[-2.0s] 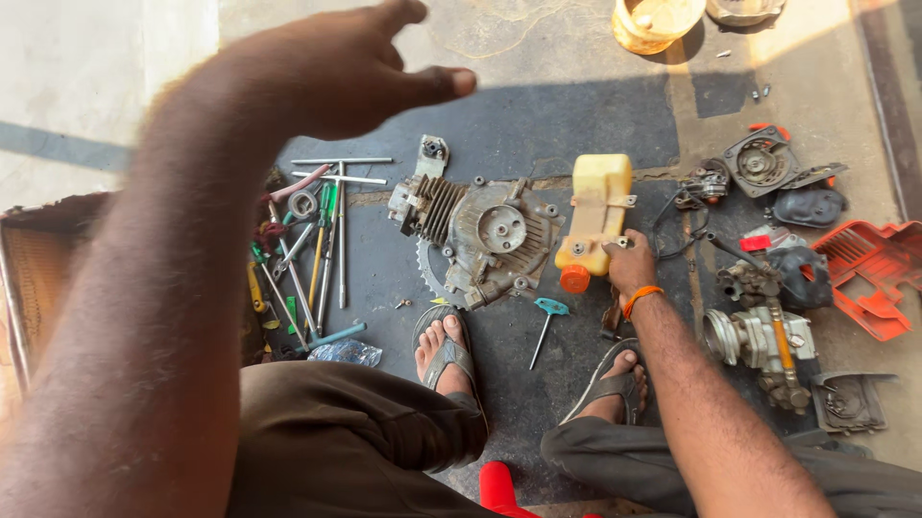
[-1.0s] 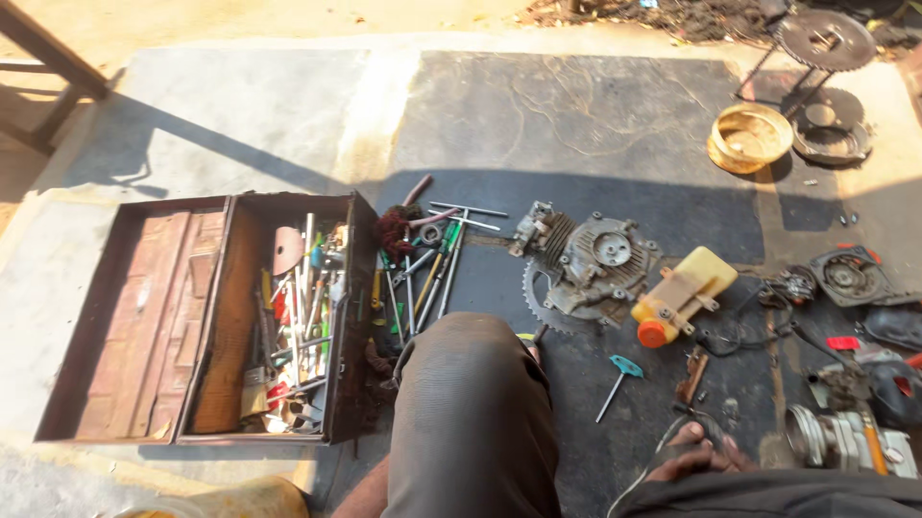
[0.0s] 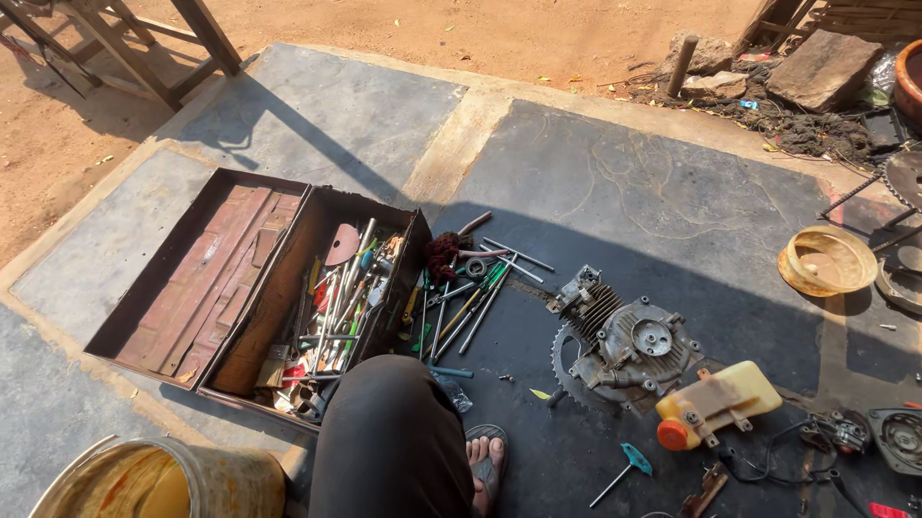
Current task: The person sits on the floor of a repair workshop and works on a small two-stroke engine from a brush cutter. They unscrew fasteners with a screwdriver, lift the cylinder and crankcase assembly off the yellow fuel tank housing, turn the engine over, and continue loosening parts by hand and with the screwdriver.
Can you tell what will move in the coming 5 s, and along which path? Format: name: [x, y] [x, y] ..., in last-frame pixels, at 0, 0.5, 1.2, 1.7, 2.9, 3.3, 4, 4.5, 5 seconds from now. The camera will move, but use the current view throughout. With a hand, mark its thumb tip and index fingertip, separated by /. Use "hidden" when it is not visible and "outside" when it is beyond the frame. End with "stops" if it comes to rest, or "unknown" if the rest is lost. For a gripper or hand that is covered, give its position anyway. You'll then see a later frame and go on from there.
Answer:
grey metal engine block with finned cylinder: [628, 345] [628, 345] [628, 355] [639, 343] [716, 336] [719, 339] [689, 356] [641, 372] [637, 376]
left hand: [445, 337]/[454, 365] [414, 214]/[439, 232] [616, 292]/[563, 286] [624, 274]/[594, 304] [653, 231]/[633, 257] [678, 266]/[642, 236] [710, 340]/[651, 284] [663, 328]/[617, 293] [659, 333]/[605, 300]
right hand: [659, 432]/[648, 395] outside/[864, 415] [674, 366]/[730, 335] [684, 321]/[676, 352] [868, 344]/[805, 363] [849, 360]/[803, 358] [742, 347]/[690, 376] [703, 366]/[676, 372] [693, 376]/[696, 386]

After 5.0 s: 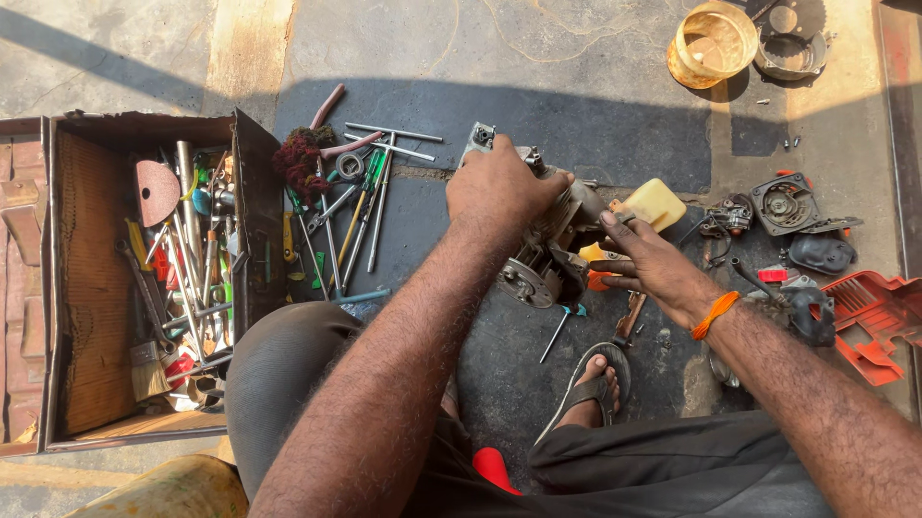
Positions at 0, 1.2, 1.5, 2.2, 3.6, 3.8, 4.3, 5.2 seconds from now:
grey metal engine block with finned cylinder: [555, 237] [559, 226] [559, 235] [544, 221] [552, 219] [552, 226] [554, 219] [553, 228]
left hand: [569, 184]/[502, 161] [524, 153]/[460, 181] [515, 176]/[460, 204] [534, 160]/[501, 151] [591, 285]/[515, 170] stops
right hand: [609, 218]/[609, 221] [615, 210]/[601, 199] [605, 213]/[590, 207] [608, 209]/[591, 210] [573, 260]/[554, 173] [568, 232]/[581, 185] [574, 245]/[569, 168] [549, 220]/[598, 192]

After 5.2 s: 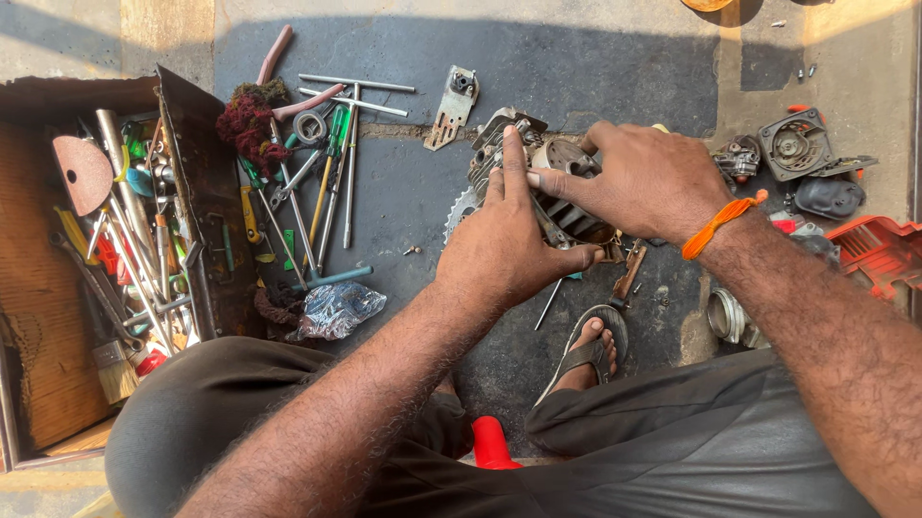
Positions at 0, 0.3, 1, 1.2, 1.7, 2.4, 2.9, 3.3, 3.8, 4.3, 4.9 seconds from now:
grey metal engine block with finned cylinder: [547, 194] [546, 194] [545, 193] [541, 198] [543, 196] [550, 200] [554, 205] [556, 205] [551, 209] [553, 231] [545, 236]
teal T-handle screwdriver: [555, 295] [555, 295] [555, 295] [555, 295] [555, 295] [555, 295] [555, 295] [555, 295] [555, 295] [555, 295] [562, 314]
left hand: [595, 261]/[500, 128] [602, 259]/[488, 126] [590, 260]/[477, 133] [585, 262]/[479, 133] [586, 267]/[481, 135] [593, 276]/[492, 134] [593, 281]/[497, 135] [597, 281]/[498, 136] [554, 300]/[536, 147] [501, 188]/[514, 84] [554, 159]/[481, 80]
right hand: [544, 186]/[597, 146] [551, 184]/[597, 152] [555, 215]/[565, 137] [537, 184]/[604, 178] [554, 204]/[576, 147] [562, 178]/[590, 148] [555, 211]/[573, 149] [575, 184]/[581, 143] [607, 170]/[604, 149] [600, 277]/[612, 259] [545, 302]/[558, 277]

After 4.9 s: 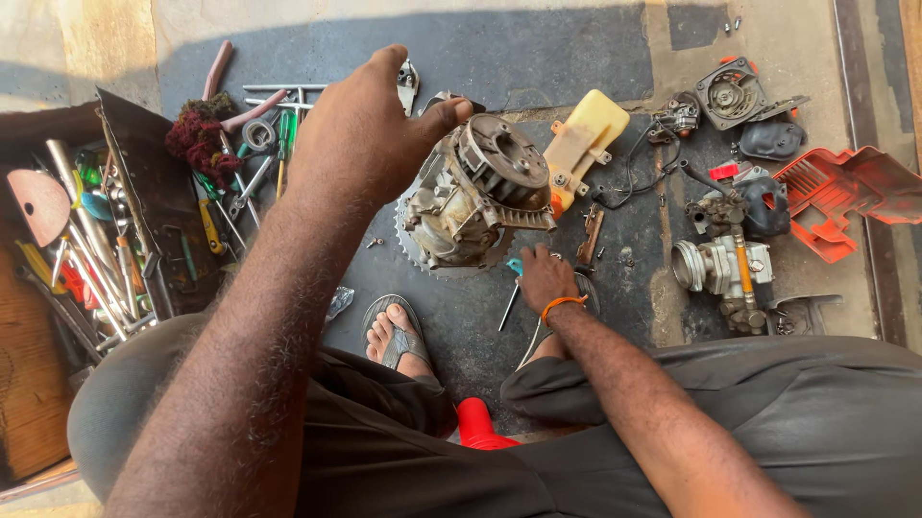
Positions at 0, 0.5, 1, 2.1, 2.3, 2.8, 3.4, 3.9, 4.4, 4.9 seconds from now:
grey metal engine block with finned cylinder: [475, 194] [478, 195] [494, 184] [493, 183] [495, 181] [498, 189] [490, 212] [485, 218] [461, 239] [462, 240]
teal T-handle screwdriver: [516, 276] [557, 230] [607, 86] [489, 133] [475, 138] [501, 121] [492, 135] [483, 141] [500, 148] [557, 157]
left hand: [467, 114]/[390, 51] [480, 55]/[443, 21] [460, 134]/[462, 124] [470, 146]/[472, 127] [471, 148]/[474, 128] [477, 156]/[476, 137] [474, 179]/[474, 162] [463, 203]/[458, 164] [496, 246]/[442, 168] [484, 261]/[443, 171]
right hand: [514, 279]/[524, 252] [558, 243]/[565, 219] [705, 97]/[715, 81] [524, 155]/[542, 135] [541, 164]/[548, 141] [517, 135]/[522, 148] [541, 189]/[558, 164] [506, 207]/[535, 178] [494, 155]/[522, 189] [543, 162]/[535, 183]

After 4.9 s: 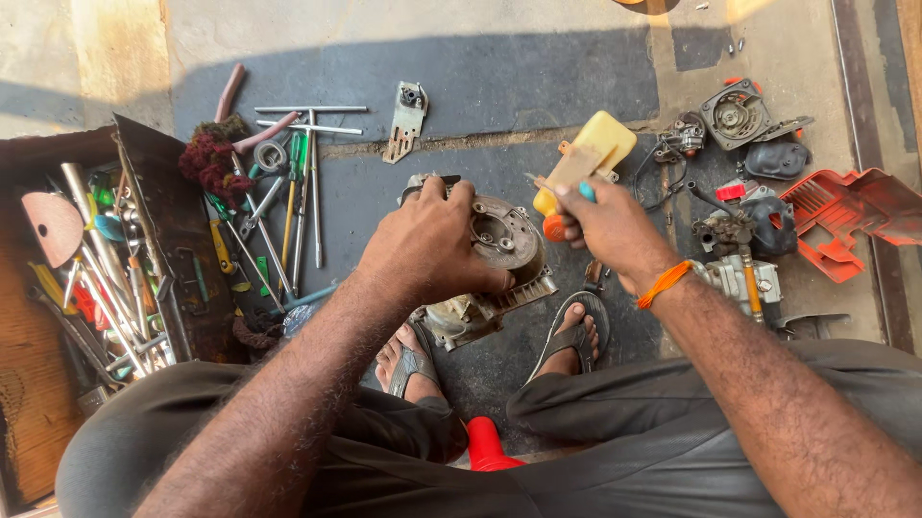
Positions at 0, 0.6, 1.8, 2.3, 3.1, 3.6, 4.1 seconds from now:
grey metal engine block with finned cylinder: [475, 266] [453, 249] [478, 244] [436, 263] [432, 265] [480, 176] [498, 169]
teal T-handle screwdriver: [573, 190] [524, 243] [546, 228] [497, 262] [506, 270] [578, 210] [602, 190]
left hand: [498, 288]/[457, 197] [441, 262]/[420, 168] [505, 163]/[439, 155] [474, 237]/[423, 196] [448, 214]/[393, 205] [401, 94]/[393, 106] [409, 146]/[458, 176]
right hand: [556, 188]/[546, 207] [510, 246]/[495, 246] [535, 225]/[513, 229] [469, 280]/[462, 293] [487, 273]/[472, 293] [540, 218]/[536, 205] [540, 227]/[573, 177]

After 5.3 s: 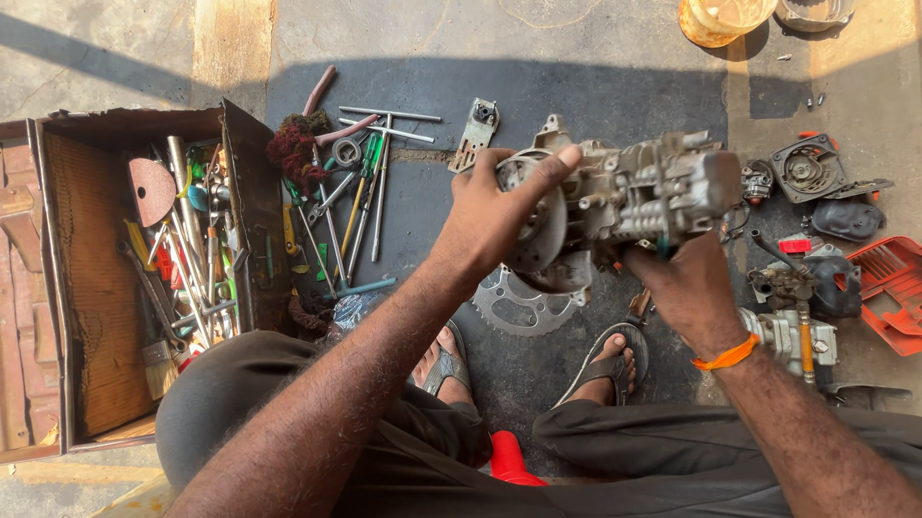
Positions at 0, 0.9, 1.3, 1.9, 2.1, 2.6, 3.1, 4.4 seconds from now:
grey metal engine block with finned cylinder: [605, 204] [544, 270] [540, 274] [555, 244] [558, 242] [548, 269] [540, 271] [534, 270]
teal T-handle screwdriver: [663, 248] [607, 308] [594, 322] hidden hidden hidden [586, 326] [586, 326]
left hand: [563, 166]/[505, 166] [555, 222]/[476, 226] [570, 239]/[496, 210] [536, 288]/[531, 253] [533, 285]/[532, 249] [512, 267]/[509, 253] [536, 261]/[509, 244] [553, 276]/[515, 205]
right hand: [622, 252]/[629, 222] [580, 303]/[589, 314] [610, 333]/[608, 319] [502, 377]/[498, 356] [451, 377]/[446, 360] [466, 366]/[466, 360] [605, 305]/[618, 304] [584, 231]/[573, 272]

